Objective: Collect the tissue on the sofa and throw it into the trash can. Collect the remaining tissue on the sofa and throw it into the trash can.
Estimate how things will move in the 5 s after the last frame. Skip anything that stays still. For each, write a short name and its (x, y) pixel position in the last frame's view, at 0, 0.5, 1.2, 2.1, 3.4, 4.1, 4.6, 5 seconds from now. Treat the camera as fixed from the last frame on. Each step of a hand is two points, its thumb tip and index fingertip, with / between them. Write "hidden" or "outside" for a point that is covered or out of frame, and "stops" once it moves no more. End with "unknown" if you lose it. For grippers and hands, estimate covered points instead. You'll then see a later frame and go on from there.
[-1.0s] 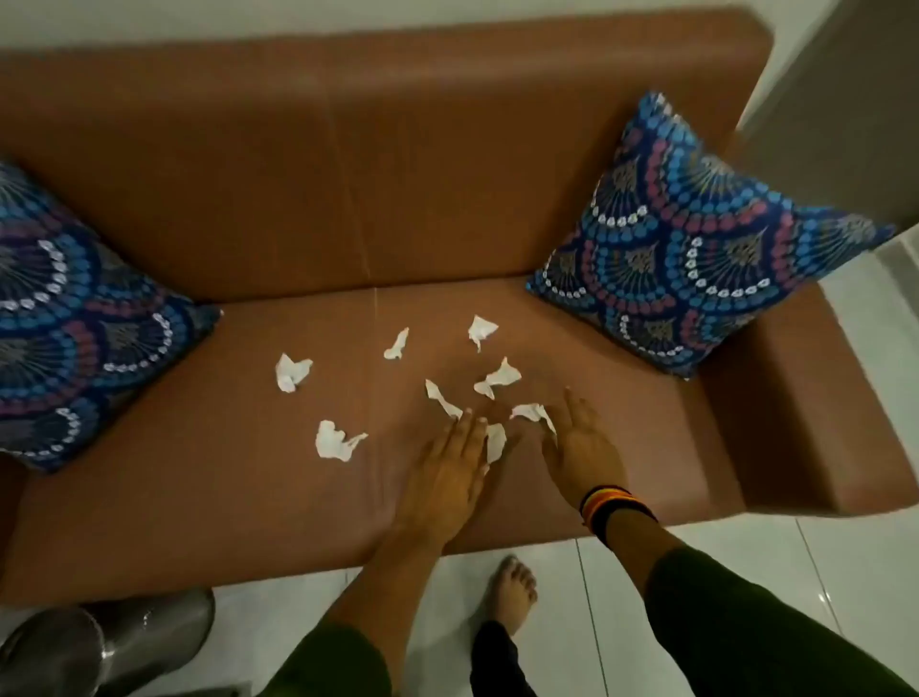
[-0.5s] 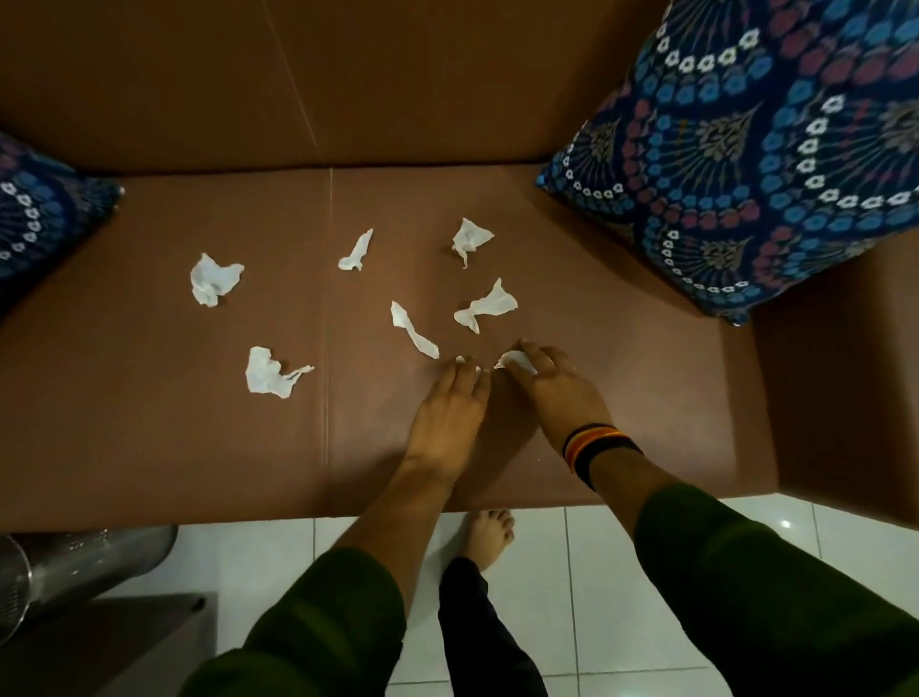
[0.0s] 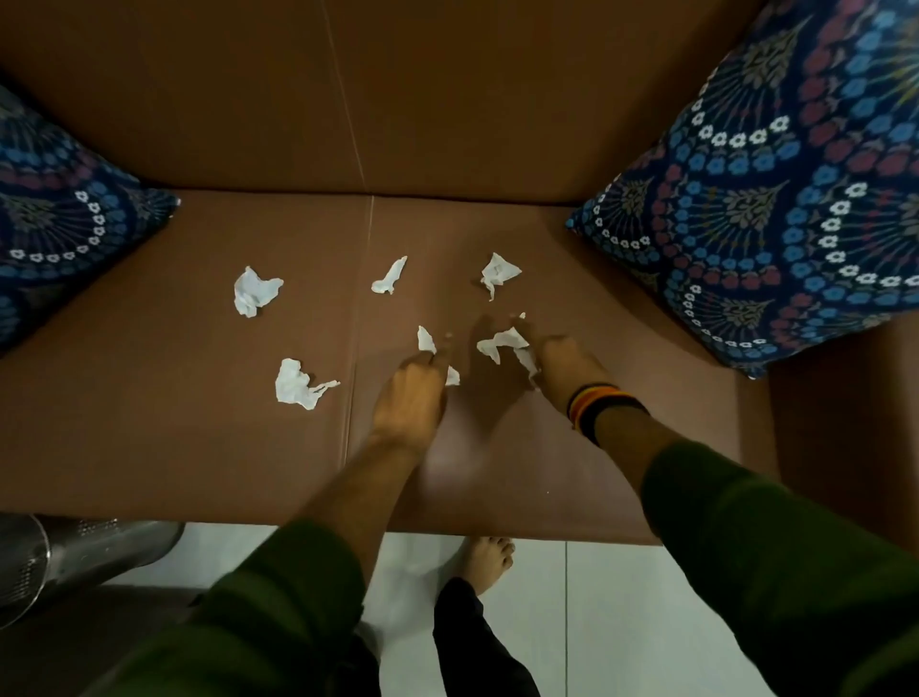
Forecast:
crumpled white tissue: (256, 292) (256, 292) (256, 292) hidden (288, 301) hidden hidden hidden
crumpled white tissue: (299, 385) (299, 385) (299, 385) hidden (425, 323) (453, 319) (421, 334) (424, 338)
twisted white tissue: (389, 277) (389, 277) (389, 277) (389, 277) (389, 277) (389, 277) (405, 265) (376, 286)
twisted white tissue: (432, 349) (417, 394) hidden hidden hidden hidden hidden hidden
crumpled white tissue: (501, 343) (479, 428) (62, 528) hidden hidden hidden hidden hidden
left hand: (427, 388)/(447, 334) (399, 408)/(405, 386) (9, 585)/(31, 566) outside (265, 312)/(283, 296) (372, 294)/(379, 290) (376, 279)/(374, 244) (346, 299)/(349, 298)
right hand: (537, 374)/(516, 318) (508, 428)/(504, 424) (105, 516)/(92, 521) outside (439, 325)/(423, 307) (453, 320)/(445, 317) (422, 334)/(417, 328) (427, 336)/(418, 328)

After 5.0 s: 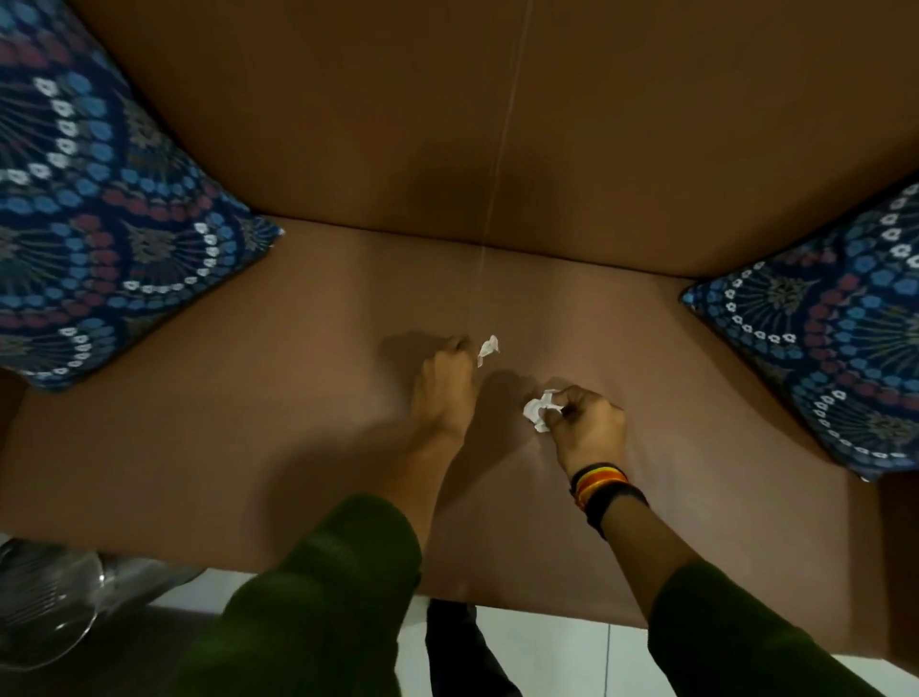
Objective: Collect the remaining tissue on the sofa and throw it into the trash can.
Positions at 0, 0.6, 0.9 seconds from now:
crumpled white tissue: (541, 411) (24, 599) outside
twisted white tissue: (488, 348) (37, 583) hidden
left hand: (464, 362)/(467, 361) outside outside
right hand: (549, 412)/(541, 404) (103, 571)/(77, 576) (9, 618)/(13, 605)

